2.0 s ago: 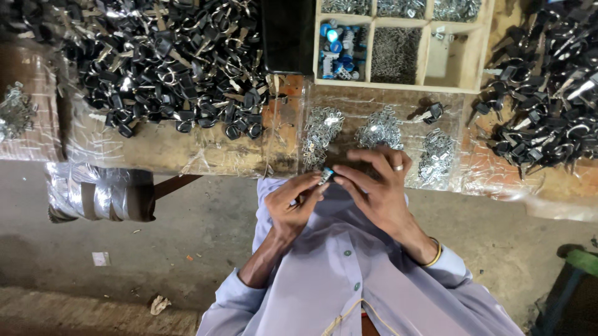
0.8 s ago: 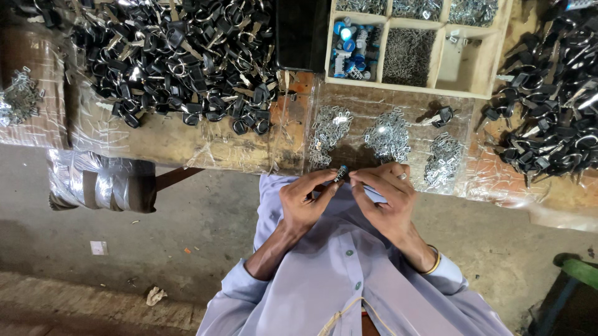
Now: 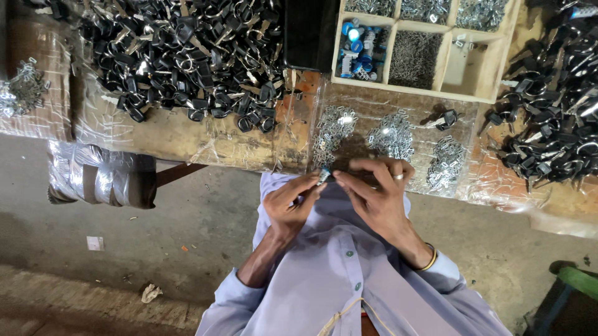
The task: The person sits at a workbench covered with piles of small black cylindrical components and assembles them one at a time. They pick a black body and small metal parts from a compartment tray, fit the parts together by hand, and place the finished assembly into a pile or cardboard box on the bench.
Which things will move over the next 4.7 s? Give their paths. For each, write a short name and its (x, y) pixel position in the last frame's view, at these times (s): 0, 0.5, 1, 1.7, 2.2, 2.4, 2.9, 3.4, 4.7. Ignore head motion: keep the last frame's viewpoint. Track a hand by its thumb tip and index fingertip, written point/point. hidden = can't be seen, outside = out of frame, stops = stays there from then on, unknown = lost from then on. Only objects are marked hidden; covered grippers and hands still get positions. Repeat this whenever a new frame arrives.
blue-capped metal lock cylinder: (323, 176) (332, 176) (342, 175) (358, 194) (356, 182) (358, 179) (357, 180) hidden hidden
black-headed keys on a ring: (444, 120) (444, 120) (444, 120) (447, 139) (449, 153) (435, 179) (390, 183) hidden hidden
left hand: (320, 186)/(314, 177) (329, 186)/(324, 175) (332, 189)/(334, 179) (356, 200)/(359, 188) (351, 183)/(356, 174) (353, 181)/(357, 171) (354, 187)/(351, 175) (350, 186)/(343, 173) (352, 69)/(354, 63)
right hand: (342, 185)/(338, 175) (351, 191)/(350, 184) (346, 190)/(352, 178) (432, 127)/(451, 114) (445, 168)/(466, 161) (427, 181)/(434, 168) (368, 187)/(368, 175) outside (435, 124)/(431, 111)

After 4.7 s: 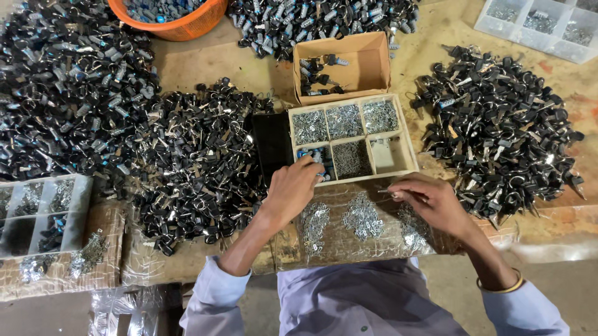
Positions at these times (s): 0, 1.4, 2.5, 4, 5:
blue-capped metal lock cylinder: hidden (334, 162) (340, 165) (345, 163) (345, 168)
left hand: (319, 176)/(320, 171) (334, 168)/(333, 156) (339, 172)/(336, 160) (341, 173)/(339, 162) (341, 174)/(339, 163)
right hand: (401, 197)/(393, 187) (354, 166)/(357, 161) (350, 163)/(345, 158) (363, 158)/(360, 151) (354, 166)/(353, 158)

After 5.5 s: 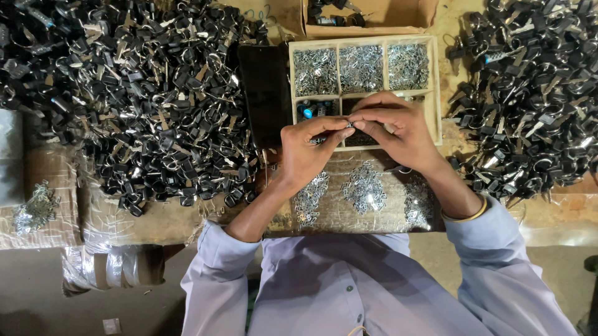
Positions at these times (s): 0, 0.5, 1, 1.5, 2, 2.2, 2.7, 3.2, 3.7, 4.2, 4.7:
blue-capped metal lock cylinder: (350, 124) (356, 119) (351, 122) (350, 123) (354, 120) (355, 119) (351, 122) (351, 113) (328, 186) (336, 234) (339, 231)
left hand: (348, 130)/(346, 120) (347, 128)/(346, 118) (347, 130)/(345, 121) (347, 131)/(344, 121) (347, 130)/(344, 121) (347, 130)/(344, 120) (349, 130)/(345, 122) (344, 123)/(341, 115) (320, 196)/(313, 189) (333, 244)/(329, 232) (336, 240)/(332, 229)
right hand: (360, 125)/(354, 118) (366, 122)/(365, 112) (362, 118)/(357, 112) (360, 122)/(355, 116) (363, 122)/(365, 113) (363, 110)/(367, 108) (364, 121)/(359, 114) (409, 152)/(407, 141) (374, 217)/(386, 205) (373, 239)/(390, 219) (373, 238)/(375, 225)

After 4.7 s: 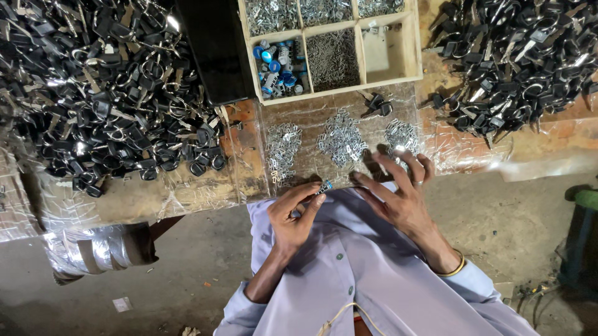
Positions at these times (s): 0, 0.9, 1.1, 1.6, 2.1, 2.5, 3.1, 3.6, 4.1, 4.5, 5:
blue-capped metal lock cylinder: (323, 188) (333, 186) (335, 189) (328, 186) (329, 186) (331, 183) (341, 192) (334, 185) (337, 183) (338, 191) (330, 187)
left hand: (321, 197)/(316, 186) (329, 196)/(326, 188) (331, 199)/(326, 190) (325, 198)/(318, 184) (327, 196)/(320, 185) (330, 194)/(323, 183) (337, 202)/(333, 192) (332, 196)/(325, 184) (332, 195)/(329, 185) (335, 200)/(330, 190) (327, 198)/(321, 187)
right hand: (360, 191)/(359, 177) (341, 191)/(347, 184) (358, 185)/(356, 175) (369, 186)/(384, 163) (370, 192)/(371, 189) (347, 189)/(346, 183) (353, 203)/(353, 189) (360, 204)/(357, 195) (346, 192)/(353, 183) (377, 177)/(381, 169) (366, 193)/(384, 168)

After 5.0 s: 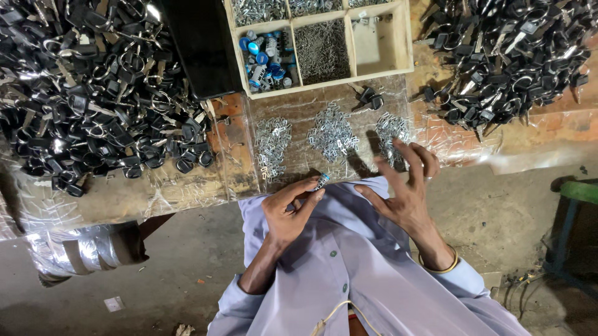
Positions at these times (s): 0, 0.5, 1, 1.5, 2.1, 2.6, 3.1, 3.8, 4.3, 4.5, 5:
black-headed keys on a ring: (369, 98) (369, 98) (369, 98) (369, 98) (369, 98) (369, 98) (369, 98) (369, 98) (369, 98) (369, 98) (367, 156)
left hand: (318, 193)/(312, 182) (321, 189)/(314, 177) (324, 194)/(322, 185) (319, 189)/(313, 178) (321, 189)/(314, 179) (318, 190)/(309, 180) (317, 186)/(308, 175) (314, 188)/(313, 177) (324, 198)/(324, 188) (323, 196)/(318, 183) (316, 185)/(316, 175)
right hand: (358, 188)/(376, 162) (346, 188)/(342, 182) (332, 190)/(341, 182) (341, 189)/(344, 184) (332, 184)/(335, 178) (339, 185)/(341, 171) (340, 175)/(335, 167) (329, 185)/(335, 175) (329, 199)/(334, 182) (356, 132)/(360, 115) (360, 163)/(362, 151)

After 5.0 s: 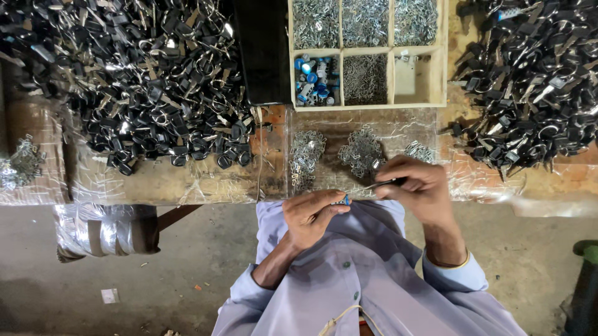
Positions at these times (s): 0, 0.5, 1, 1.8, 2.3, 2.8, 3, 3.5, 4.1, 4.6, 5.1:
black-headed keys on a ring: (391, 182) (375, 195) hidden hidden hidden hidden hidden hidden hidden hidden hidden
black-headed keys on a ring: hidden hidden (485, 142) (485, 142) (404, 127) (405, 121) stops
left hand: (336, 204)/(338, 194) (346, 209)/(339, 196) (346, 203)/(336, 193) (312, 109)/(313, 99) (326, 71)/(317, 63) (314, 77)/(323, 45) (326, 68)/(322, 51) (334, 67)/(334, 51) (371, 87)/(376, 71) (369, 91)/(370, 71) (364, 94)/(363, 74)
right hand: (382, 189)/(385, 176) (355, 207)/(352, 195) outside (497, 121)/(502, 117) (396, 132)/(402, 112) (392, 100)/(395, 91) (365, 85)/(366, 68) (366, 70)/(370, 64) (390, 79)/(379, 66) (389, 81)/(375, 65) (381, 68)/(376, 64)

